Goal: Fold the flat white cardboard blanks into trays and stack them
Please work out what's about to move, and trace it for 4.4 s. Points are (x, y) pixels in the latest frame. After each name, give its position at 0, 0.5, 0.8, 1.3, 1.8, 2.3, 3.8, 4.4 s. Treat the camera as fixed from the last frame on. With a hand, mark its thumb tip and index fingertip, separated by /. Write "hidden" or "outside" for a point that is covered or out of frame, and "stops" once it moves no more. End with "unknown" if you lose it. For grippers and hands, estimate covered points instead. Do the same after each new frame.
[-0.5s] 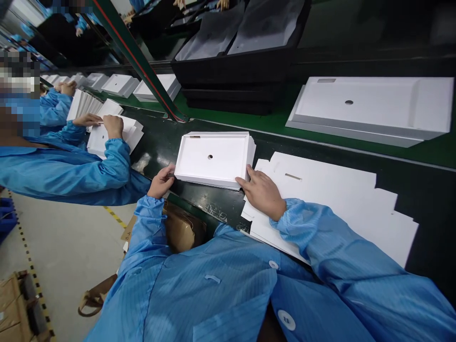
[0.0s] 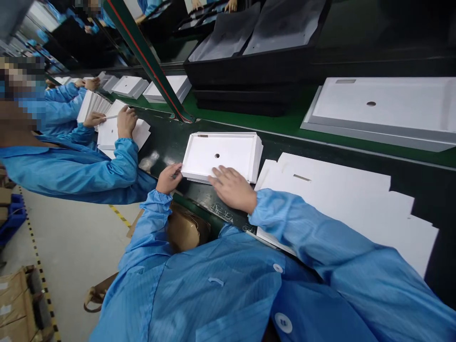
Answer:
flat white cardboard blank: (333, 205) (333, 205) (333, 205) (333, 205) (326, 206) (322, 208) (328, 219) (316, 223)
left hand: (181, 173)/(184, 165) (180, 174)/(183, 171) (181, 176)/(184, 173) (182, 178)/(178, 166) (270, 214)/(282, 210) (289, 207)/(285, 190) (359, 196)/(370, 173) (338, 191)/(338, 194)
right hand: (216, 189)/(209, 178) (193, 183)/(187, 176) (193, 182)/(186, 175) (213, 196)/(203, 187) (410, 237)/(422, 221) (443, 260)/(444, 243) outside (440, 222)/(422, 215)

